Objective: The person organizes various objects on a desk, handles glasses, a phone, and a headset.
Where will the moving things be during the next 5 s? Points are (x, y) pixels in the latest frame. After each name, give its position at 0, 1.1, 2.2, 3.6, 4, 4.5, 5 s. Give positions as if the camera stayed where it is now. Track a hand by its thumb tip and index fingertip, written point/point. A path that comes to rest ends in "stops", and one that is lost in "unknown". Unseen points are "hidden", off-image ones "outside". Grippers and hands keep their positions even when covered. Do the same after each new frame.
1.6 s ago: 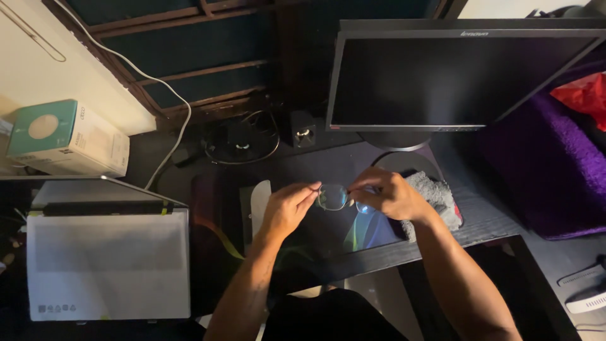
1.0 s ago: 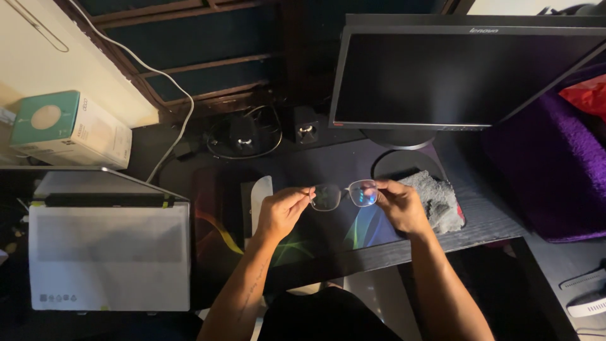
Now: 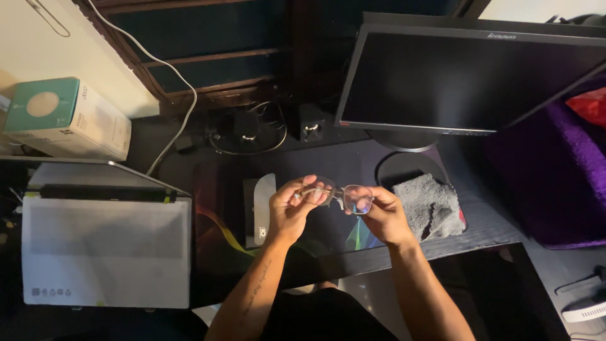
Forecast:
clear-framed eyeglasses: (338, 195) (276, 193) (286, 207) hidden hidden hidden hidden
gray glasses pouch: (259, 208) (263, 216) (272, 204) (282, 195) (289, 192) stops
left hand: (317, 193)/(316, 179) (246, 212)/(249, 202) (272, 215)/(244, 198) (292, 213)/(267, 191) (302, 218)/(274, 184) (305, 219)/(278, 181) (308, 219)/(277, 182)
right hand: (362, 205)/(357, 192) (284, 191)/(274, 192) (291, 205)/(290, 208) (312, 201)/(316, 194) (301, 208)/(304, 192) stops

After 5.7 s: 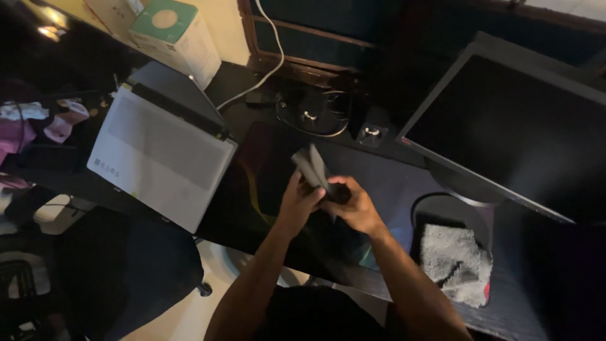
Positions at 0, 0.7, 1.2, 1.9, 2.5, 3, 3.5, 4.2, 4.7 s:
gray glasses pouch: (317, 176) (290, 157) (289, 156) (306, 153) stops
dark phone case: (49, 156) (49, 156) (49, 156) (49, 156) (49, 156) (49, 156) (45, 159) (133, 228) outside
left hand: (322, 192)/(307, 164) (290, 167)/(271, 152) (289, 177)/(270, 159) (178, 227)/(167, 207) (59, 241)/(42, 227) (57, 192)/(38, 186) (78, 182)/(71, 173) (104, 196)/(143, 194) (291, 292)/(316, 321)
right hand: (326, 206)/(328, 181) (305, 179)/(297, 152) (306, 177)/(299, 148) (189, 200)/(187, 193) (47, 228)/(44, 220) (64, 173)/(48, 150) (49, 173)/(37, 138) (148, 237)/(161, 222) outside

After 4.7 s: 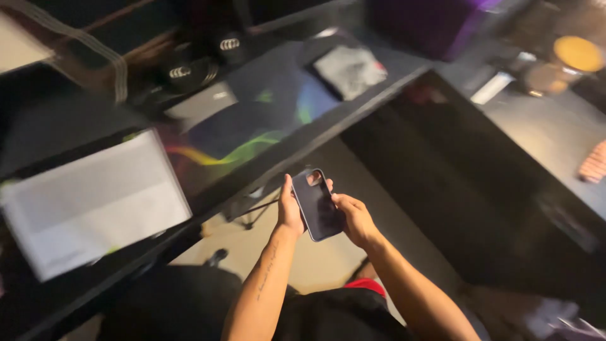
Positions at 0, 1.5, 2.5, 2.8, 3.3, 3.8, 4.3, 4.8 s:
dark phone case: (317, 204) (460, 190) (413, 166) (409, 164) (420, 153) hidden hidden hidden
black drawer of cables: hidden (433, 179) (424, 187) (423, 190) (427, 185) (439, 172) hidden hidden
left hand: (285, 174)/(317, 172) (421, 172)/(426, 176) (396, 189)/(404, 192) (394, 191)/(401, 196) (401, 185)/(410, 188) (427, 169)/(431, 171) (415, 166)/(414, 178) (345, 169)/(342, 171)
right hand: (336, 197)/(327, 200) (472, 199)/(462, 194) (425, 163)/(421, 167) (420, 162)/(424, 168) (434, 175)/(432, 177) (451, 189)/(448, 190) (461, 170)/(457, 170) (406, 136)/(402, 136)

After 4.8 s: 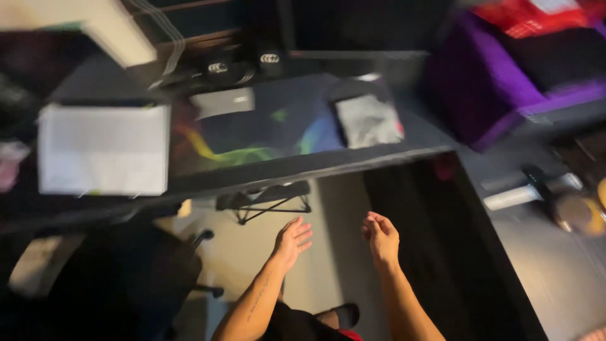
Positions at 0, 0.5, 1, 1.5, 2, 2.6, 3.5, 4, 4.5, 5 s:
black mesh office chair with red logo: (118, 279) (118, 279) outside outside outside outside (225, 321) (311, 285) (362, 273) (374, 262)
left hand: (299, 220)/(303, 219) (161, 260)/(172, 248) outside outside outside outside outside outside outside outside
right hand: (369, 216)/(367, 213) (225, 218)/(228, 214) (113, 320)/(116, 312) outside outside outside outside outside outside outside

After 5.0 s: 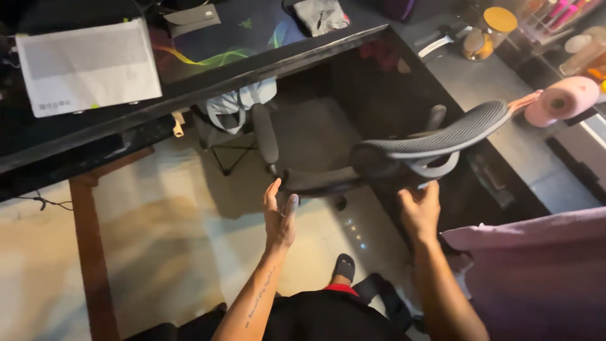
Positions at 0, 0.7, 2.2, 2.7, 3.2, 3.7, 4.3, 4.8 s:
left hand: (295, 196)/(278, 180) (138, 261)/(118, 263) outside outside outside outside outside outside
right hand: (402, 190)/(418, 175) (213, 216)/(213, 197) outside outside outside outside outside (36, 157)/(51, 165)

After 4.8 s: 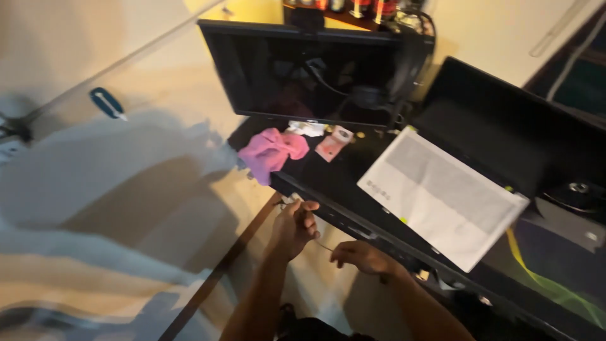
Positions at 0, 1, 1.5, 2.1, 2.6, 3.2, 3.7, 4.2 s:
white charger with cable: (294, 201) (372, 213) (390, 245) outside outside outside outside outside
left hand: (297, 200)/(313, 207) (380, 215)/(402, 227) (397, 246)/(416, 256) outside outside outside outside outside
right hand: (337, 251)/(335, 258) (404, 271)/(405, 264) (393, 288)/(393, 282) outside outside outside outside outside

